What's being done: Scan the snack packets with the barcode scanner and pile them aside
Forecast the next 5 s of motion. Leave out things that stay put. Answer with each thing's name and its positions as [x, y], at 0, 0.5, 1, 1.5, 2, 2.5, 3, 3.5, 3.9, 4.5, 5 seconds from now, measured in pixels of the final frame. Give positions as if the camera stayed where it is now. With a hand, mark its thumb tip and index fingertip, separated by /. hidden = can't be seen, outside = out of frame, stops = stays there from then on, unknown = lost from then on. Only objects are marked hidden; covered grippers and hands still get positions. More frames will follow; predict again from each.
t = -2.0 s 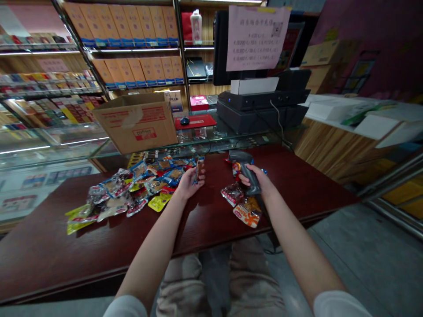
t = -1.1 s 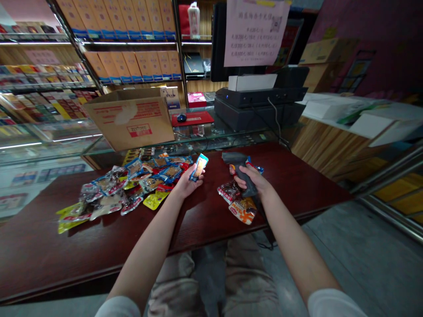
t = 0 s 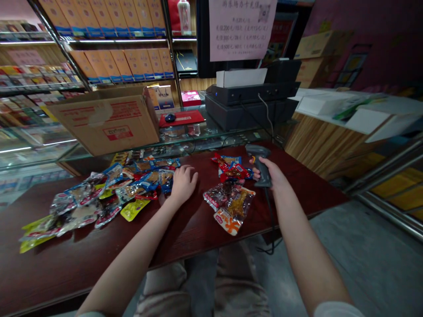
dark gray barcode scanner: [260, 163] [259, 164] [255, 167] [250, 172] [256, 166] [262, 164] [263, 164] [259, 165] [252, 171] [250, 171] [258, 166]
red snack packet: [218, 161] [219, 160] [200, 161] [206, 168] [181, 161] [166, 168] [162, 173] stops
clear packet of dark snack with red label: [217, 195] [217, 195] [217, 195] [217, 195] [217, 195] [217, 195] [217, 195] [203, 170] [197, 158] [207, 167] [165, 166]
left hand: [196, 173]/[196, 170] [221, 166]/[215, 165] [199, 166]/[196, 162] [207, 177]/[203, 173] [182, 170]/[182, 168] [177, 173]/[176, 168] [214, 187]/[210, 182] [196, 176]/[190, 172] [192, 168]/[193, 170] [200, 174]/[202, 178] [164, 168]/[159, 160]
right hand: [257, 158]/[253, 160] [256, 159]/[252, 161] [253, 163]/[246, 166] [247, 169]/[242, 171] [254, 163]/[249, 164] [260, 160]/[255, 160] [261, 160]/[255, 160] [257, 162]/[251, 164] [250, 168]/[244, 171] [247, 169]/[244, 169] [256, 162]/[251, 163]

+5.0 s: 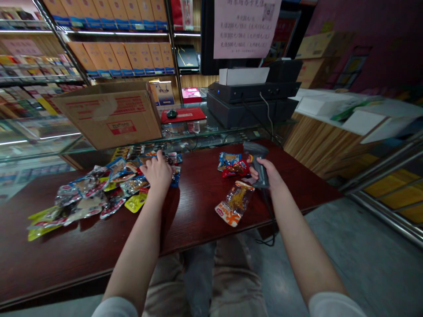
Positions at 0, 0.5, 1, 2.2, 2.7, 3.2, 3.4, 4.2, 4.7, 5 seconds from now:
dark gray barcode scanner: [258, 162] [261, 160] [261, 161] [222, 181] [231, 174] [269, 166] [268, 168] [245, 169] [222, 179] [220, 178]
clear packet of dark snack with red label: [169, 160] [181, 165] stops
blue-edged snack packet: [229, 160] [229, 160] [229, 159] [190, 167] [183, 163] [165, 166] [161, 172] stops
orange and clear snack packet: [235, 203] [235, 203] [235, 203] [235, 203] [235, 203] [235, 203] [237, 199] [195, 172] [179, 161] [179, 160]
left hand: [167, 162]/[162, 155] [185, 167]/[180, 164] [223, 157]/[224, 148] [199, 173]/[194, 167] [186, 174]/[181, 169] [186, 172]/[180, 165] [240, 202]/[230, 186] [188, 157]/[205, 163] [176, 152]/[181, 147] [177, 153]/[180, 147]
right hand: [256, 159]/[252, 159] [259, 157]/[254, 158] [260, 155]/[252, 158] [212, 175]/[212, 173] [226, 172]/[223, 169] [267, 161]/[264, 161] [264, 163]/[260, 166] [239, 164]/[236, 166] [215, 177]/[213, 174] [213, 175]/[214, 176]

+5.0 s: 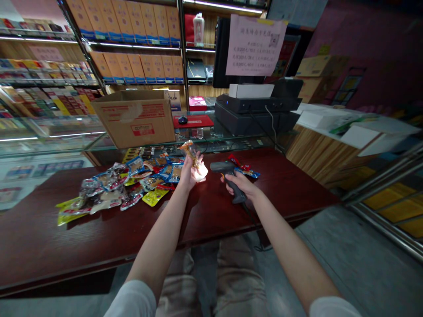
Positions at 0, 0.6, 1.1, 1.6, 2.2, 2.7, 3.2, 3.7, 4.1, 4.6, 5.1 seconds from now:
dark gray barcode scanner: [231, 179] [262, 164] [265, 166] [264, 168] [237, 168] [236, 177] [244, 170] [247, 167] [254, 162] [255, 163] [249, 168]
orange and clear snack packet: [194, 161] [172, 168] [171, 173] stops
blue-edged snack packet: [233, 169] [233, 169] [237, 171] [225, 166] [207, 163] [205, 161] [189, 156] [174, 154] hidden hidden hidden
blue-edged snack packet: [253, 174] [253, 174] [253, 174] [253, 174] [253, 174] [253, 174] [253, 174] [253, 174] [253, 174] [220, 176] [216, 168]
left hand: [192, 155]/[194, 150] [187, 169]/[177, 167] [234, 176]/[231, 164] [225, 162]/[221, 170] [212, 168]/[209, 166] [209, 164]/[210, 162] [193, 162]/[186, 154] [186, 162]/[183, 151] [229, 187]/[231, 177] [223, 177]/[217, 174] [216, 173]/[214, 169]
right hand: [225, 175]/[225, 177] [259, 160]/[256, 163] [262, 162]/[257, 165] [261, 164]/[256, 167] [232, 166]/[229, 168] [230, 174]/[229, 175] [240, 167]/[238, 168] [242, 164]/[241, 164] [252, 160]/[249, 159] [253, 160]/[250, 160] [245, 165]/[241, 168]

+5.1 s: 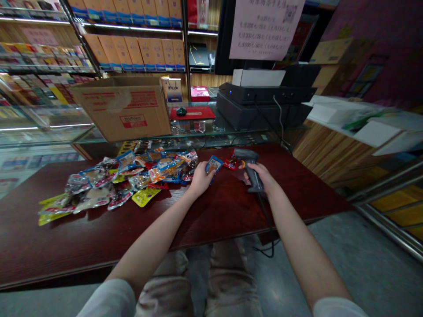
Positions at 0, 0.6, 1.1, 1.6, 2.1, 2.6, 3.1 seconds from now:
dark gray barcode scanner: [251, 167] [243, 172] [248, 167] [245, 156] [244, 161] [240, 163] [234, 165]
blue-edged snack packet: [213, 166] [208, 164] [187, 149] hidden hidden hidden hidden
red snack packet: [230, 163] [230, 163] [230, 163] [231, 160] [227, 169] [219, 163] [198, 154]
left hand: [214, 171]/[212, 167] [208, 169]/[206, 167] [189, 156]/[180, 143] [190, 158]/[189, 151] [219, 180]/[217, 164] [214, 175]/[219, 164] [198, 164]/[197, 151]
right hand: [246, 164]/[242, 166] [239, 171]/[236, 173] [245, 164]/[241, 163] [242, 150]/[240, 148] [237, 155]/[235, 155] [235, 156]/[233, 156] [229, 165]/[228, 166]

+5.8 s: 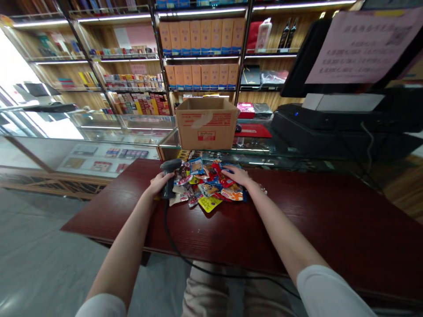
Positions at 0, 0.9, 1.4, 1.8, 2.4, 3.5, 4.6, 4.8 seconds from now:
dark gray barcode scanner: hidden hidden [224, 173] [242, 177] [242, 182] [251, 189] [229, 173] [228, 172]
clear packet of dark snack with red label: [252, 183] [252, 183] [252, 183] [273, 197] [283, 180] [299, 191] [323, 194] [329, 198]
right hand: [222, 171]/[223, 167] [247, 176]/[246, 172] [262, 197]/[268, 184] [271, 203]/[278, 197] [285, 187]/[286, 179] [296, 194]/[292, 197] [328, 201]/[332, 196] [294, 188]/[295, 184]

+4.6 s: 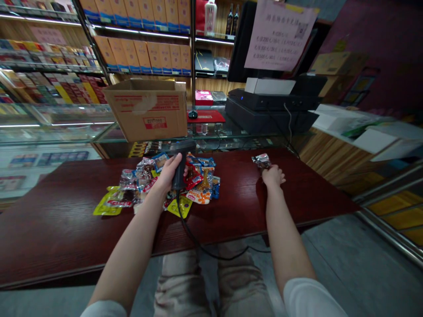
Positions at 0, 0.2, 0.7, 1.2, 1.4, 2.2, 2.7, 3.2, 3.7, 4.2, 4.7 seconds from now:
dark gray barcode scanner: [180, 160] [179, 160] [180, 161] [179, 160] [180, 161] [184, 163] [186, 163] [191, 167] [192, 167] [183, 162] [181, 161]
orange and clear snack packet: [202, 188] [202, 188] [211, 180] [211, 179] [218, 174] [224, 172] [229, 173] [227, 158] [225, 160] [265, 161] [273, 164]
left hand: [182, 152]/[190, 160] [181, 151]/[190, 160] [180, 152]/[191, 160] [179, 152]/[190, 159] [179, 152]/[191, 159] [185, 155]/[195, 163] [186, 155]/[197, 162] [192, 158]/[202, 168] [194, 159]/[202, 170] [182, 153]/[194, 160] [179, 151]/[190, 159]
right hand: [267, 170]/[270, 165] [243, 164]/[244, 160] [214, 174]/[220, 170] [215, 172]/[221, 171] [226, 166]/[230, 165] [230, 174]/[229, 175] [234, 173]/[234, 171] [235, 166]/[239, 154] [233, 166]/[237, 156] [267, 164]/[268, 161] [255, 168]/[252, 163]

